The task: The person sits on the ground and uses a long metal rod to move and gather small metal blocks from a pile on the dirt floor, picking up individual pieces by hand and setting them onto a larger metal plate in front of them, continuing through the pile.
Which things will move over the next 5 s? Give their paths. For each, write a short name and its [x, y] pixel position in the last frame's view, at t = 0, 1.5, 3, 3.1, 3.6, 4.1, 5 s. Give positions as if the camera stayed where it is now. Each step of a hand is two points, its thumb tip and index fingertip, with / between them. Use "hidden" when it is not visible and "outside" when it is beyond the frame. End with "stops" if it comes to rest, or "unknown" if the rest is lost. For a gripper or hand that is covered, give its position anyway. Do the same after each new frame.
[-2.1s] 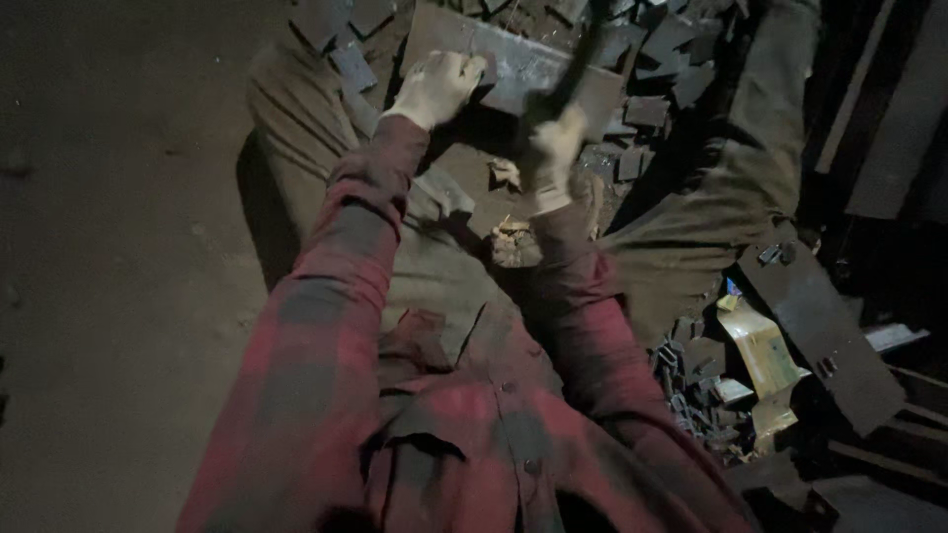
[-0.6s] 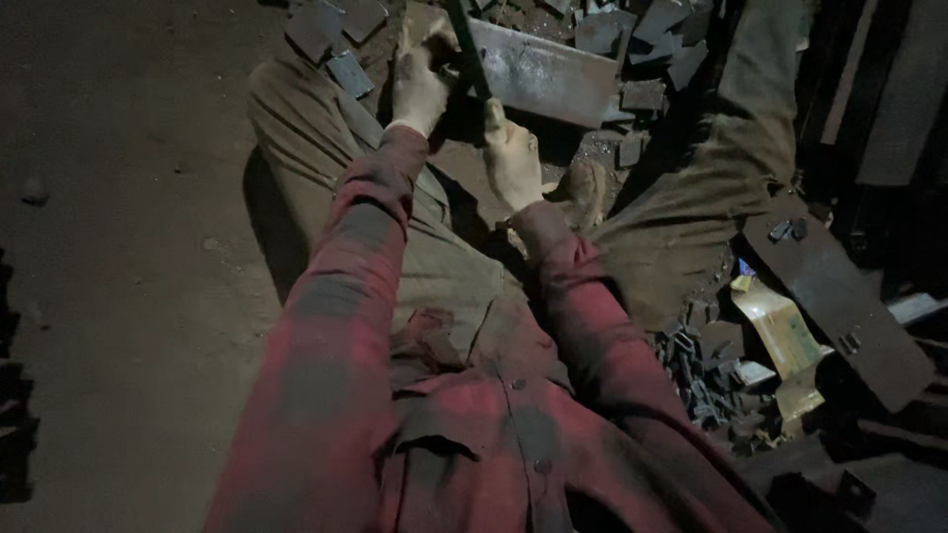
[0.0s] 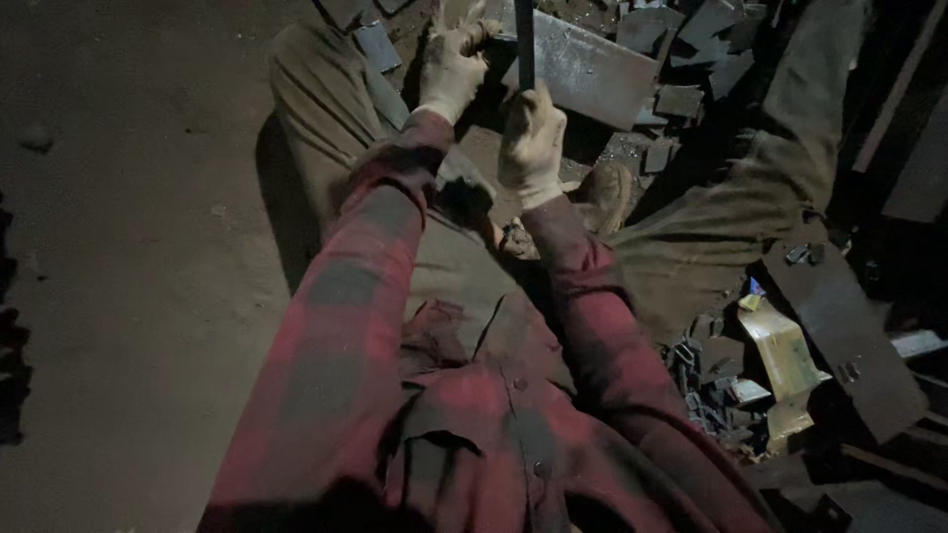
long flat metal rod: [526, 47] [596, 55] [563, 43] [542, 50] [589, 24] [592, 29] [542, 50]
small rectangular metal block: [486, 41] [491, 68] hidden hidden hidden hidden hidden
small rectangular metal block: hidden hidden outside [476, 32] [499, 60] [499, 57] [485, 56]
left hand: [484, 39]/[485, 24] [490, 54]/[486, 53] outside outside/[461, 4] [500, 31]/[486, 44] [498, 32]/[481, 46] [483, 22]/[460, 35]
right hand: [519, 101]/[514, 103] [563, 98]/[545, 103] [514, 113]/[503, 137] [505, 121]/[496, 145] [541, 103]/[535, 117] [547, 113]/[543, 114] [506, 113]/[495, 128]

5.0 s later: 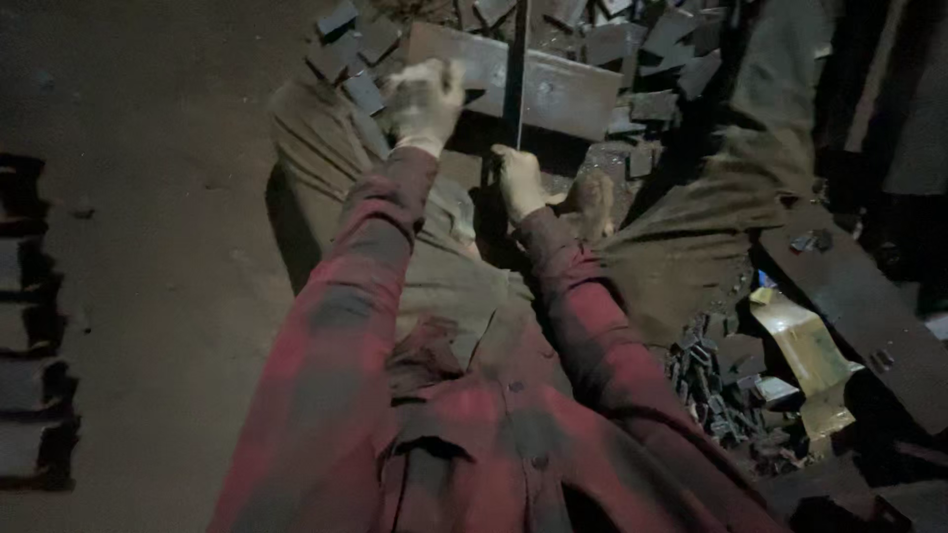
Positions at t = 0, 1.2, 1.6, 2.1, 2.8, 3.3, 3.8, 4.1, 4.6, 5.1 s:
long flat metal rod: [518, 77] [517, 83] [497, 85] [496, 71] [552, 55] [534, 63] [522, 62] [488, 52] [488, 73] [480, 78]
small rectangular metal block: [465, 89] [456, 75] [456, 72] [454, 72] hidden hidden hidden hidden hidden hidden
small rectangular metal block: hidden hidden hidden hidden hidden [424, 39] [434, 80] [454, 74] [457, 74] [462, 76]
left hand: [458, 59]/[441, 74] [467, 62]/[450, 75] [471, 61]/[453, 73] [465, 59]/[452, 69] [339, 10]/outside [443, 38]/[439, 25] [431, 75]/[435, 74] [434, 53]/[450, 72] [462, 57]/[449, 58] [462, 65]/[451, 82]
right hand: [492, 138]/[484, 153] [510, 127]/[519, 131] [499, 138]/[511, 140] [500, 138]/[509, 140] [520, 125]/[522, 144] [509, 134]/[511, 148] [501, 132]/[505, 147] [494, 132]/[497, 155] [494, 119]/[491, 138] [490, 127]/[500, 135]

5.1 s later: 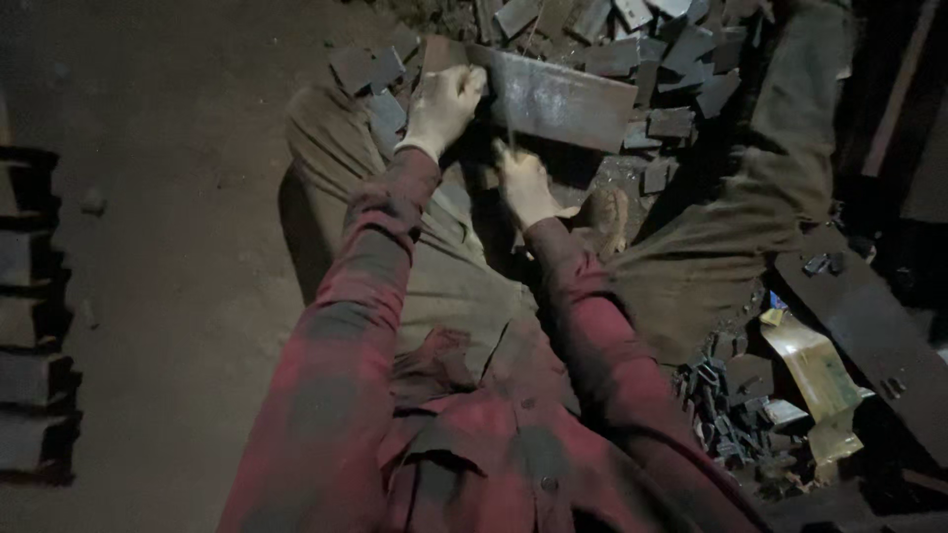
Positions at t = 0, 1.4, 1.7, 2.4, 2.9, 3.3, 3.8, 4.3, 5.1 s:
long flat metal rod: [495, 89] [559, 53] [530, 82] [552, 60] [539, 63] [519, 51] [677, 61] [577, 79] [533, 96]
small rectangular metal block: [477, 86] [476, 90] [485, 99] [492, 105] [491, 101] [493, 95] [537, 107] hidden hidden
small rectangular metal block: hidden hidden hidden hidden hidden hidden hidden outside [479, 105]
left hand: [478, 75]/[466, 92] [481, 80]/[466, 88] [482, 80]/[467, 101] [490, 82]/[485, 102] [493, 86]/[483, 101] [497, 99]/[481, 112] [542, 108]/[552, 87] outside [480, 70]/[471, 92]
right hand: [503, 138]/[513, 146] [559, 116]/[545, 138] [512, 136]/[516, 124] [542, 118]/[534, 103] [541, 122]/[524, 122] [524, 118]/[520, 152] [562, 185]/[570, 199] [537, 169]/[535, 189] [537, 157]/[508, 193]

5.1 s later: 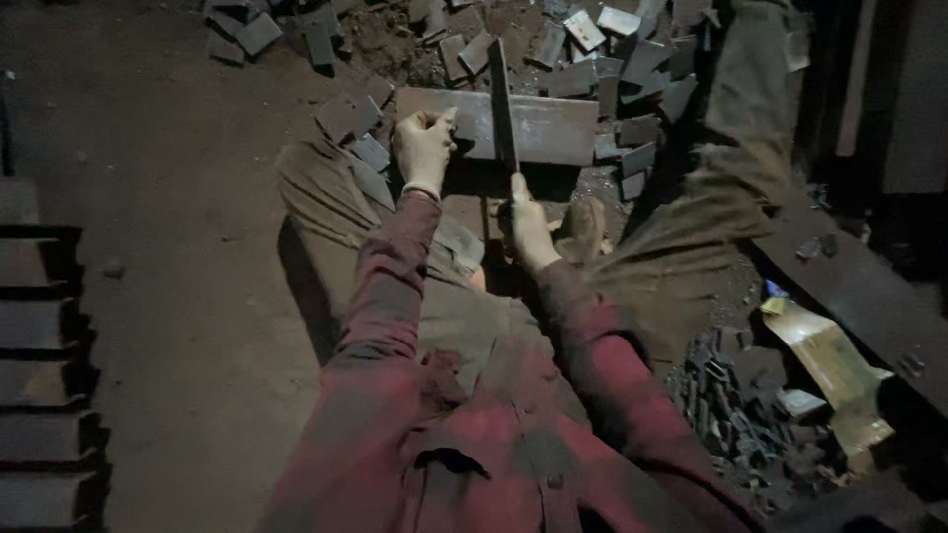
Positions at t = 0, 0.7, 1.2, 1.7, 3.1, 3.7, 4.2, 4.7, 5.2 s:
long flat metal rod: [507, 121] [587, 96] [542, 73] [514, 69] [503, 105] [502, 115] [587, 116] [589, 113] [563, 99]
small rectangular metal block: [456, 136] [479, 131] [464, 132] [464, 130] [443, 121] [453, 130] [470, 132] [475, 127] [464, 129]
left hand: [453, 105]/[448, 125] [482, 117]/[470, 126] [461, 110]/[452, 133] [462, 110]/[457, 122] [442, 141]/[429, 66] [457, 131]/[447, 136] [474, 135]/[469, 140] [478, 137]/[476, 142] [472, 134]/[467, 139]
right hand: [518, 177]/[495, 214] [589, 158]/[560, 155] [532, 148]/[526, 140] [504, 160]/[502, 140] [499, 181]/[501, 213] [517, 166]/[490, 205] [567, 160]/[524, 169] [517, 154]/[509, 156] [530, 151]/[514, 158]

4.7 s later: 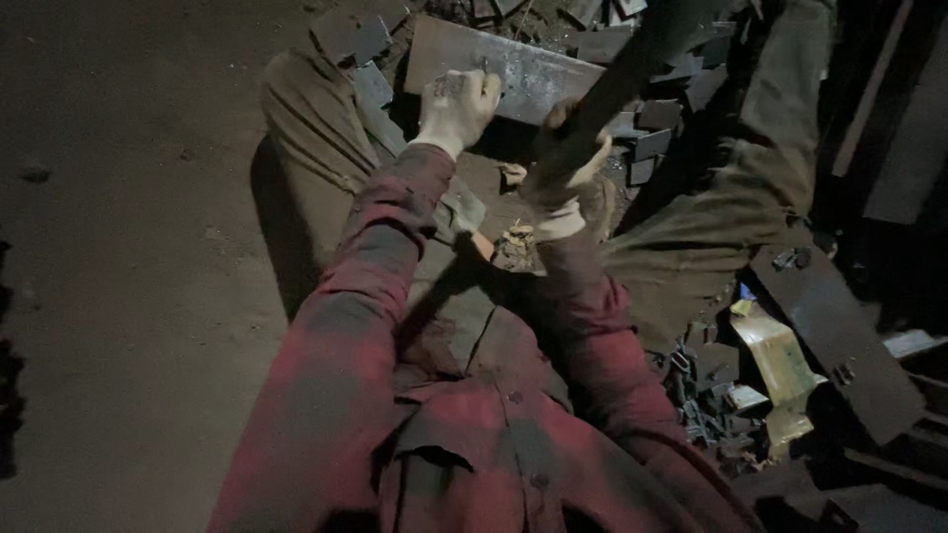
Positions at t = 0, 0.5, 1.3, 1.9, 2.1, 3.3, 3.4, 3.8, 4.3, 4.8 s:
long flat metal rod: [615, 86] [598, 65] [688, 48] [524, 71] [513, 68] [507, 62] [540, 33] [484, 53] [512, 71] [511, 71]
small rectangular metal block: [487, 77] [476, 77] outside hidden hidden hidden hidden hidden hidden hidden
small rectangular metal block: hidden hidden hidden outside outside [458, 65] [467, 65] [459, 51] [454, 83] [475, 90]
left hand: [488, 90]/[485, 95] [485, 84]/[477, 89] outside outside outside/[376, 8] [472, 53]/[457, 64] [470, 53]/[452, 67] [471, 49]/[452, 62] [464, 54]/[449, 67] [459, 78]/[445, 96]
right hand: [531, 117]/[521, 117] [554, 116]/[530, 120] [605, 113]/[588, 137] [481, 133]/[475, 153] [481, 128]/[472, 150] [496, 146]/[496, 169] [508, 110]/[511, 137] [477, 148]/[478, 167] [528, 103]/[483, 150] [524, 112]/[481, 155]

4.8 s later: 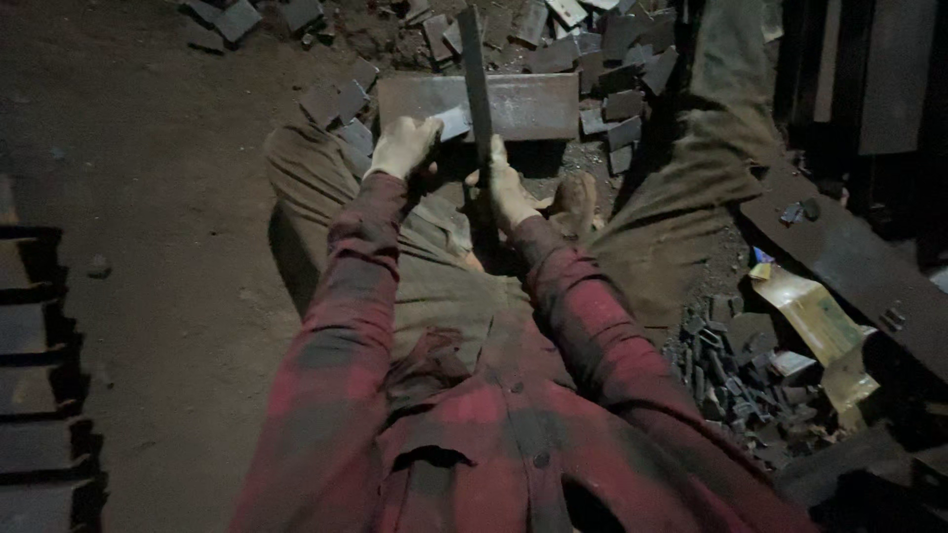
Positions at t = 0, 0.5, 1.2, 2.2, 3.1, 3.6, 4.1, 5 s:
long flat metal rod: [478, 98] [474, 72] [517, 81] [474, 85] [574, 114] [471, 91] [465, 102] [467, 72]
small rectangular metal block: hidden hidden hidden hidden [436, 23] [441, 117] [457, 124] [447, 128]
left hand: [435, 115]/[427, 134] [458, 122]/[457, 117] [460, 120]/[458, 128] [449, 119]/[445, 124] [468, 58]/[450, 45] [447, 101]/[435, 95] [463, 109]/[450, 130] [447, 111]/[447, 129]
right hand: [499, 131]/[470, 179] [492, 120]/[487, 157] [506, 135]/[500, 136] [482, 141]/[481, 163] [575, 168]/[547, 194] [501, 151]/[492, 168] [481, 153]/[479, 191] [483, 143]/[482, 145]

